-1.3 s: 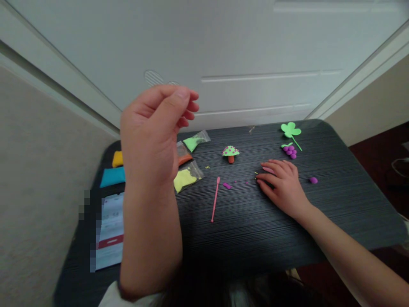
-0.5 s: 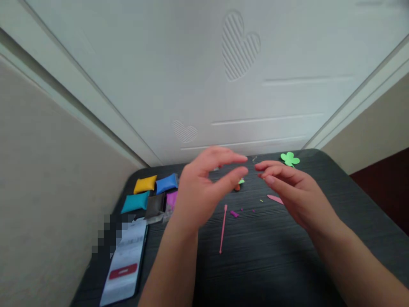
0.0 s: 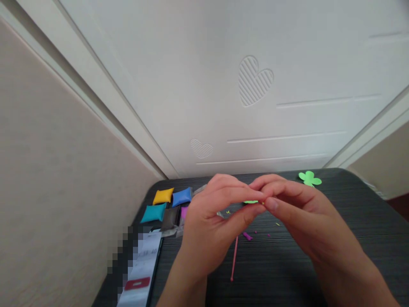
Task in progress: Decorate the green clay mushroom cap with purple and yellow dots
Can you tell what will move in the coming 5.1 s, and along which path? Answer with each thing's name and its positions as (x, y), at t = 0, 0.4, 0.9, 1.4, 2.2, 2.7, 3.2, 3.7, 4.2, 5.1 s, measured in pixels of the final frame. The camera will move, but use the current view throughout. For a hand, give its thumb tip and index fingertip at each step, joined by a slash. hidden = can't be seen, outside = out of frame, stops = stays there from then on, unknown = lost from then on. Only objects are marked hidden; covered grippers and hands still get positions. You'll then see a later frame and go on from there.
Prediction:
left hand: (261, 210)/(268, 200) (247, 199)/(265, 186) (243, 189)/(248, 193) (253, 195)/(252, 195) (258, 196)/(257, 198) (264, 198)/(266, 199) (240, 175)/(262, 183) (239, 179)/(258, 187) (241, 182)/(261, 189) (252, 192)/(267, 194)
right hand: (264, 202)/(260, 205) (276, 203)/(263, 188) (278, 200)/(268, 190) (276, 202)/(267, 194) (275, 202)/(268, 193) (271, 211)/(259, 196) (270, 198)/(267, 190) (272, 198)/(267, 191) (270, 202)/(270, 199) (271, 211)/(267, 204)

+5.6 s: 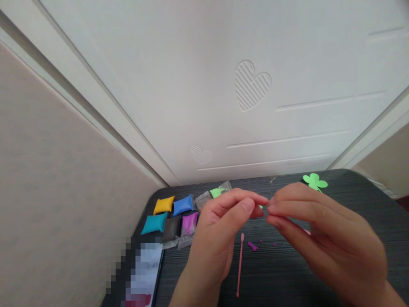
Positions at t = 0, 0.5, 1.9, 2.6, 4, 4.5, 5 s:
tiny yellow clay piece: (269, 212) (282, 223) hidden (346, 200) (313, 222) (311, 206) hidden
tiny purple clay piece: (261, 241) (261, 241) hidden (280, 202) (281, 207) (266, 199) (259, 195)
left hand: (252, 203)/(265, 202) (251, 202)/(264, 202) (266, 242)/(265, 239) (286, 209)/(286, 204) (285, 212)/(282, 206) (267, 203)/(266, 198) (263, 201)/(261, 195)
right hand: (276, 225)/(269, 215) (275, 230)/(279, 225) (335, 197)/(344, 191) (335, 207)/(345, 202) (309, 232)/(311, 224) (319, 213)/(322, 211) unknown

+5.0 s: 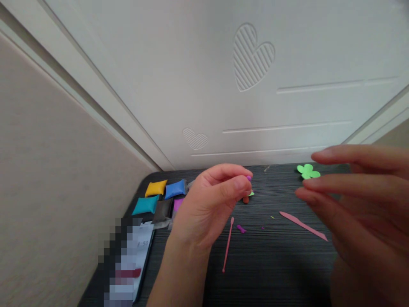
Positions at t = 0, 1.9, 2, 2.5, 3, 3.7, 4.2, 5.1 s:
thin pink sculpting tool: (228, 245) (228, 245) (228, 245) (217, 252) (326, 169) (279, 188) (275, 187) (283, 189)
tiny yellow clay piece: hidden (231, 160) (226, 159) (192, 152) (221, 168) (230, 172) (232, 171) (234, 172)
tiny purple clay piece: (249, 177) (230, 158) (224, 157) (190, 151) (218, 166) (227, 171) (229, 171) (231, 171)
left hand: (250, 181)/(249, 175) (228, 159)/(233, 161) (223, 157)/(227, 159) (188, 154)/(193, 156) (213, 166)/(220, 168) (226, 172)/(235, 182) (226, 173)/(236, 186) (230, 173)/(238, 181)

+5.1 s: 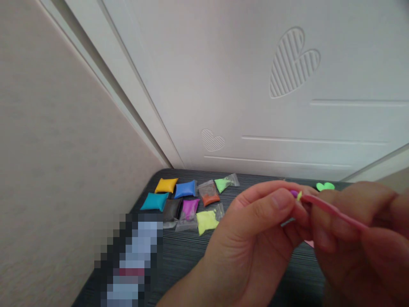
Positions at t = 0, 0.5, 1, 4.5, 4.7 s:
tiny yellow clay piece: (299, 195) (299, 195) (298, 195) (314, 205) (310, 208)
tiny purple clay piece: (295, 194) (295, 193) (294, 193) (308, 203) (305, 206)
left hand: (288, 194)/(311, 210) (284, 190)/(309, 201) (285, 189)/(304, 206) (309, 207)/(313, 210) (303, 206)/(310, 215)

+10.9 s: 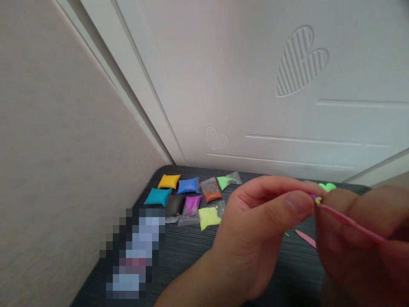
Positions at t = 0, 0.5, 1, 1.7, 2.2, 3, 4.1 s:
thin pink sculpting tool: hidden (376, 231) (366, 226) hidden (262, 236) (242, 267) hidden
tiny yellow clay piece: (318, 200) (315, 202) (311, 199) (291, 183) (198, 143) (260, 162) (305, 185)
tiny purple clay piece: (313, 197) (311, 198) (306, 194) (288, 181) (197, 144) (259, 165) (304, 187)
left hand: (312, 198)/(318, 196) (306, 193)/(318, 206) (303, 190)/(310, 202) (278, 177)/(291, 192) (197, 145)/(204, 146) (255, 163)/(263, 164) (296, 188)/(305, 187)

